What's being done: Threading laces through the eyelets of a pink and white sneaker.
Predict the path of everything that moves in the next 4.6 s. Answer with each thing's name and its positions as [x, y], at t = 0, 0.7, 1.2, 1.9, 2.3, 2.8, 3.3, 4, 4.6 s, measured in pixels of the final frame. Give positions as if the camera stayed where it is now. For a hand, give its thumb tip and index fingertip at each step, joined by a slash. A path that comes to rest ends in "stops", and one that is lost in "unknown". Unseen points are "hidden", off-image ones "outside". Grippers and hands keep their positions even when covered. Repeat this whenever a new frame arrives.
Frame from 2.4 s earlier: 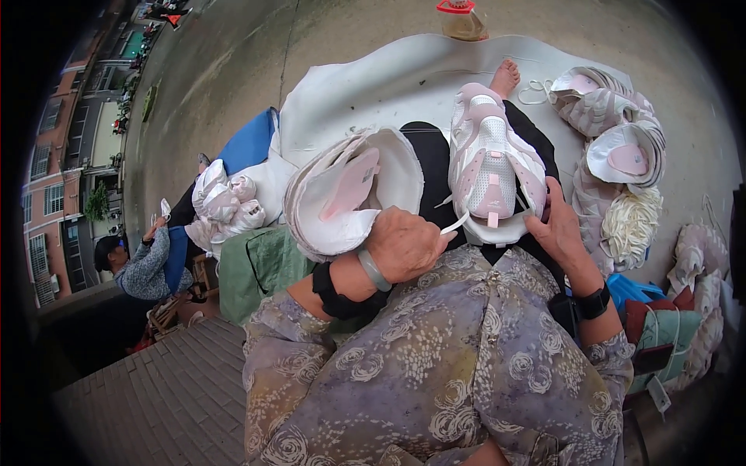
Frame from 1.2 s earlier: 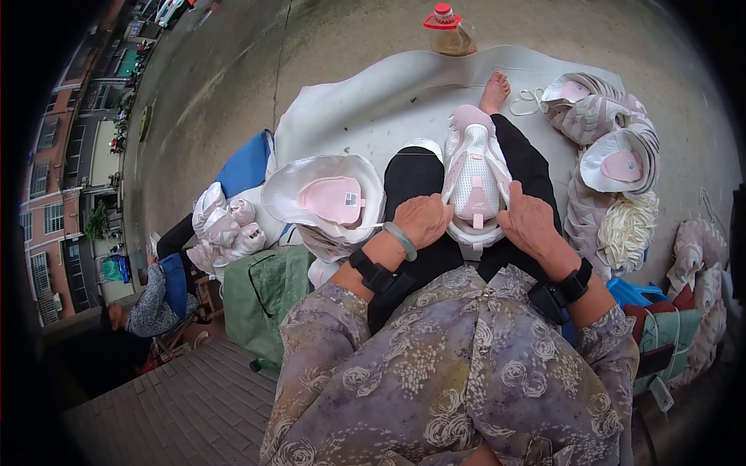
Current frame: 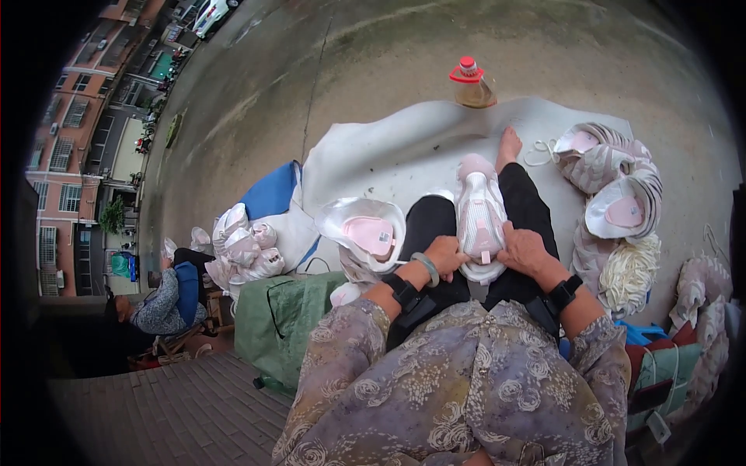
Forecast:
flat white shoelace: hidden hidden hidden [618, 276] [616, 283] [587, 268] [541, 248] [516, 240] [493, 232]
left hand: [467, 256]/[459, 261] [479, 249]/[472, 248] [442, 241]/[443, 242] [434, 230]/[433, 238] [448, 240]/[447, 246] [521, 240]/[540, 216] [468, 258]/[468, 262] [479, 249]/[473, 251] [490, 240]/[487, 235]
right hand: [502, 251]/[510, 235] [502, 247]/[509, 236] [588, 247]/[587, 247] [614, 276]/[616, 278] [613, 281]/[614, 286] [505, 257]/[505, 250] [608, 240]/[612, 239] [551, 229]/[555, 234] [498, 234]/[494, 230]

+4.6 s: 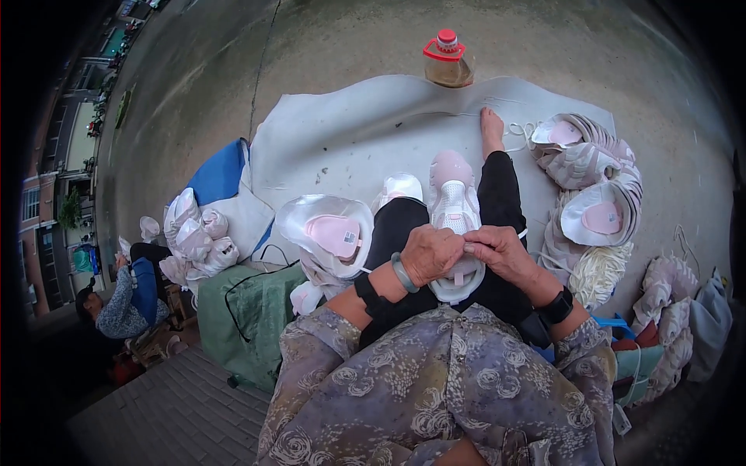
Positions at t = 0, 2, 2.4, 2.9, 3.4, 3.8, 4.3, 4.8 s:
flat white shoelace: [464, 242] [453, 217] [455, 218] [454, 217] [455, 218] [454, 211] [449, 207] [420, 214]
left hand: [460, 250]/[458, 246] [451, 222]/[442, 214] [446, 226]/[442, 211] [441, 223]/[442, 216] [443, 222]/[446, 218] [449, 222]/[447, 213] [447, 216]/[441, 212] [327, 210]/[321, 212]
right hand: [470, 247]/[466, 241] [470, 221]/[470, 218] [472, 219]/[474, 213] [467, 219]/[469, 216] [465, 217]/[465, 215] [463, 216]/[465, 214] [451, 211]/[455, 210] [473, 222]/[465, 205]

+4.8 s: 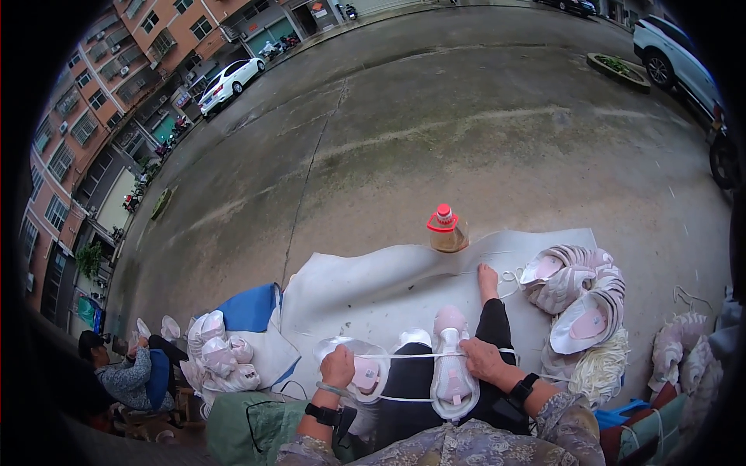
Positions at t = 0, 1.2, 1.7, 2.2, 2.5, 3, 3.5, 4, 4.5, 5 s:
flat white shoelace: [425, 355] [444, 355] [451, 369] [441, 372] [433, 378] [425, 383] [440, 379] [432, 394] [437, 310] [448, 352]
left hand: [351, 353]/[346, 354] [269, 316]/[267, 320] [242, 310]/[239, 312] [232, 333]/[237, 328] [219, 356]/[223, 350] [211, 346]/[212, 350] [170, 301]/[168, 306] [176, 137]/[177, 126] outside [337, 316]/[331, 326]
right hand: [469, 357]/[462, 345] [569, 337]/[573, 336] [695, 264]/[698, 268] [723, 236]/[721, 235] [726, 223]/[723, 221] [725, 195]/[722, 194] [699, 211]/[695, 209] [597, 55]/[584, 38] [428, 25]/[423, 19] [554, 267]/[554, 268]

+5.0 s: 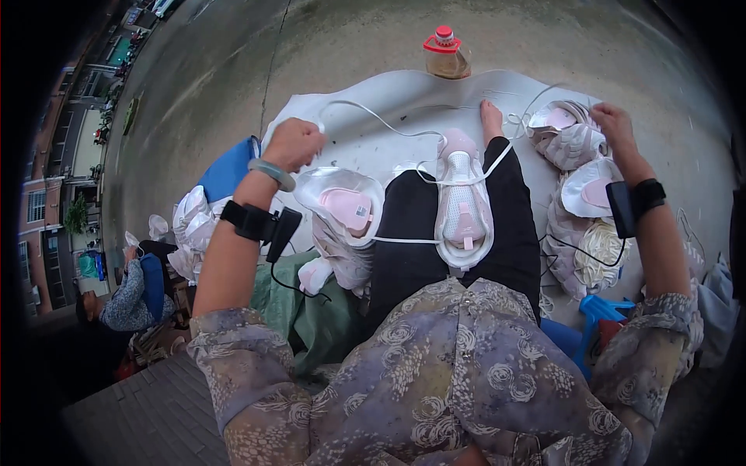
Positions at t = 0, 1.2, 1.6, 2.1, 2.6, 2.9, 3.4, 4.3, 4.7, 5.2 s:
flat white shoelace: [459, 183] [465, 190] [466, 190] [464, 187] [462, 191] [464, 191] [461, 193] [485, 197] [471, 195] [463, 195]
left hand: [320, 135]/[312, 150] [445, 192]/[439, 200] [451, 187]/[442, 192] [459, 209]/[449, 185] [454, 206]/[448, 198] [455, 206]/[450, 200] [447, 206]/[442, 201] [452, 205]/[444, 207] [450, 184]/[448, 177] [446, 174]/[448, 166]
right hand: [584, 115]/[583, 118] [485, 190]/[485, 185] [482, 190]/[485, 189] [475, 197]/[476, 193] [459, 202]/[464, 197] [460, 200]/[466, 196] [460, 203]/[465, 200] [595, 295]/[599, 297] [539, 234]/[541, 220] [492, 216]/[495, 207]

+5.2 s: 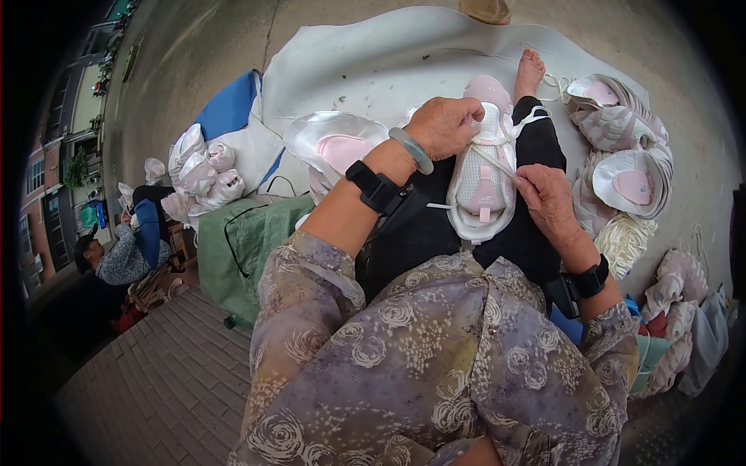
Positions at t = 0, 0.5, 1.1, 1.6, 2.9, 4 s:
flat white shoelace: [488, 154] [483, 150] [504, 143] [512, 143] [468, 152] [464, 157]
left hand: [471, 127]/[474, 118] [442, 104]/[449, 110] [492, 151]/[480, 99] [492, 155]/[487, 108] [266, 235]/[263, 242] [192, 244]/[202, 254]
right hand: [518, 184]/[522, 175] [541, 228]/[543, 228] [495, 177]/[513, 132] [514, 175]/[517, 155] [508, 172]/[520, 132] [509, 129]/[506, 140]

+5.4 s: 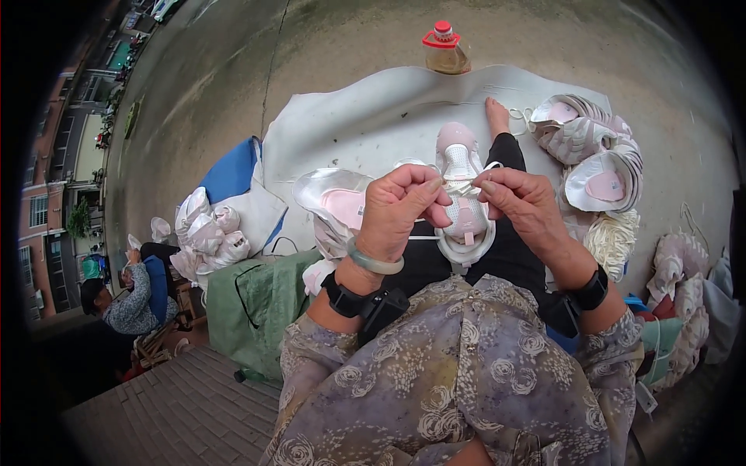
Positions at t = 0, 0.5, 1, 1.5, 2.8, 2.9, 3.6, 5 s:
flat white shoelace: [463, 186] [462, 175] [487, 168] [513, 220] [472, 191] [474, 190] [472, 188] [491, 201]
left hand: [432, 180]/[439, 181] [460, 177]/[465, 178] [496, 201]/[501, 175] [482, 259]/[487, 257] [501, 256]/[496, 263] [500, 256]/[496, 263] [502, 248]/[499, 259] [515, 253]/[510, 262]
right hand: [489, 191]/[479, 189] [467, 177]/[461, 174] [522, 121]/[498, 119] [684, 70]/[664, 55] [475, 178]/[476, 173] [477, 176]/[478, 173] [464, 169]/[477, 166] [484, 184]/[487, 188]

